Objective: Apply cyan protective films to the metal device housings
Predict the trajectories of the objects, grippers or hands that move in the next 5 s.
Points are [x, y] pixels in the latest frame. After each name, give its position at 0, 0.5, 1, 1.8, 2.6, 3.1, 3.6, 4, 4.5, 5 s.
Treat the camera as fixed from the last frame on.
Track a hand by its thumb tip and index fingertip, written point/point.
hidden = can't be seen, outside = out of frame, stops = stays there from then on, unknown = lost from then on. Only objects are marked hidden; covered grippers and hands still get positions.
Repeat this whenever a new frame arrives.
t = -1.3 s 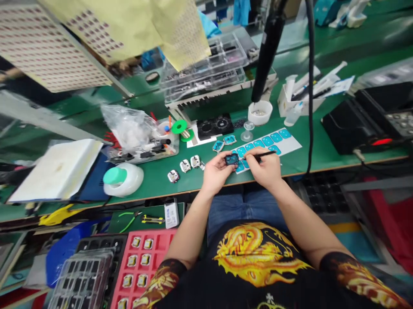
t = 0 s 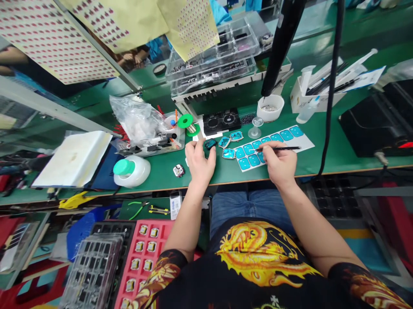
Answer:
black tweezers: [279, 149] [277, 149] [275, 149] [302, 151] [303, 157] [304, 161] stops
silver device housing: [200, 157] [199, 157] [193, 152] [229, 165] [227, 163] [244, 171] [241, 179] [238, 169] [239, 163] [239, 162]
left hand: [213, 149]/[206, 139] [198, 165]/[200, 154] [197, 157]/[196, 145] [233, 169]/[230, 159] [237, 167]/[234, 157] [252, 178]/[246, 163] [249, 188]/[249, 170] [245, 178]/[241, 161] [246, 172]/[240, 156] [246, 170]/[242, 156]
right hand: [264, 146]/[259, 148] [263, 146]/[259, 148] [263, 147]/[259, 149] [300, 152]/[292, 152] [283, 157]/[287, 151] [249, 167]/[248, 165] [248, 172]/[246, 170] [267, 158]/[263, 156] [290, 146]/[284, 145] [289, 149]/[285, 145]

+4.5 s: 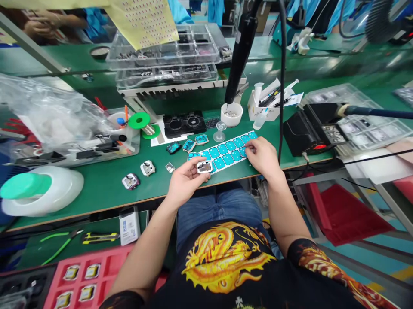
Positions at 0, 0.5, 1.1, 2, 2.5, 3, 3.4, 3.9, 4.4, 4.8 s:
cyan protective film: [243, 152] [243, 152] [241, 151] [247, 138] [215, 153] [212, 154] [209, 159] [204, 163] stops
right hand: [249, 149]/[245, 148] [248, 151]/[245, 148] [247, 151]/[246, 147] [251, 140]/[251, 135] [217, 151]/[219, 145] [214, 156]/[216, 149] [212, 157]/[213, 154] [208, 160]/[209, 162] [208, 155]/[210, 160] [207, 157]/[209, 161]

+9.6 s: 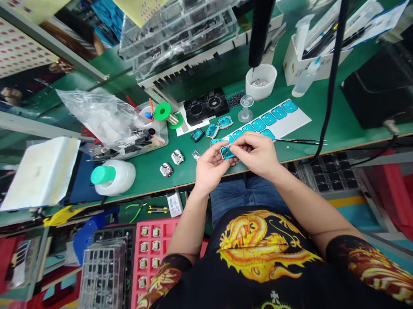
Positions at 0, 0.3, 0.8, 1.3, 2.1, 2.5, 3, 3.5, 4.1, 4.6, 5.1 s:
black tweezers: [299, 141] [299, 141] [299, 141] [299, 141] [299, 141] [299, 141] [299, 141] [299, 141] [294, 141] [293, 139] [290, 147]
left hand: [235, 159]/[230, 144] [235, 159]/[230, 144] [234, 159]/[228, 144] [234, 158]/[228, 143] [233, 159]/[227, 144] [233, 158]/[226, 144] [229, 157]/[221, 141] [229, 157]/[221, 141] [232, 159]/[223, 141] stops
right hand: [233, 146]/[233, 151] [234, 146]/[233, 151] [234, 145]/[233, 151] [232, 145]/[232, 150] [232, 145]/[234, 151] [231, 147]/[230, 148] [225, 153]/[224, 145] [229, 162]/[226, 156] [295, 141]/[298, 138] [283, 143]/[280, 136] [273, 147]/[270, 142]

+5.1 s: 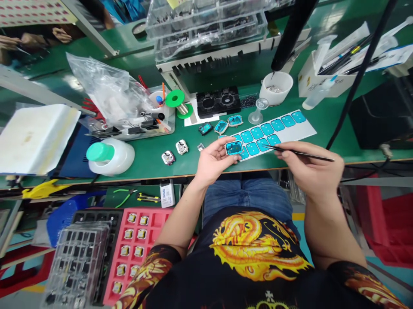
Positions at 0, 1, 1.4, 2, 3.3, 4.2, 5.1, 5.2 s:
black tweezers: [299, 153] [263, 151] [263, 152] [264, 151] [264, 157] [268, 160] [271, 157] [271, 155]
right hand: [281, 151]/[280, 146] [247, 152]/[243, 152] [246, 152]/[243, 154] [247, 152]/[244, 152] [247, 154]/[243, 153] [253, 155]/[249, 153] [256, 155]/[252, 157] [255, 154]/[252, 156]

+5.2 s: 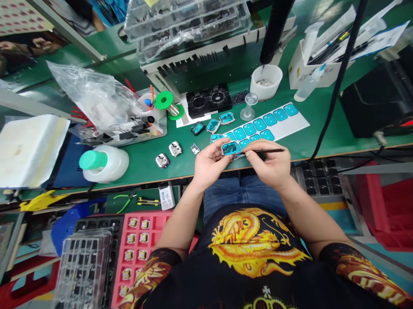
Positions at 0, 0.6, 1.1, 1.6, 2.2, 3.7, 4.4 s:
black tweezers: [262, 151] [255, 147] [255, 147] [257, 144] [257, 146] [263, 155] [258, 152]
right hand: [247, 151]/[244, 153] [238, 150]/[236, 151] [237, 149]/[236, 150] [239, 145]/[236, 147] [239, 148]/[237, 148] [247, 152]/[242, 150] [242, 152]/[238, 153]

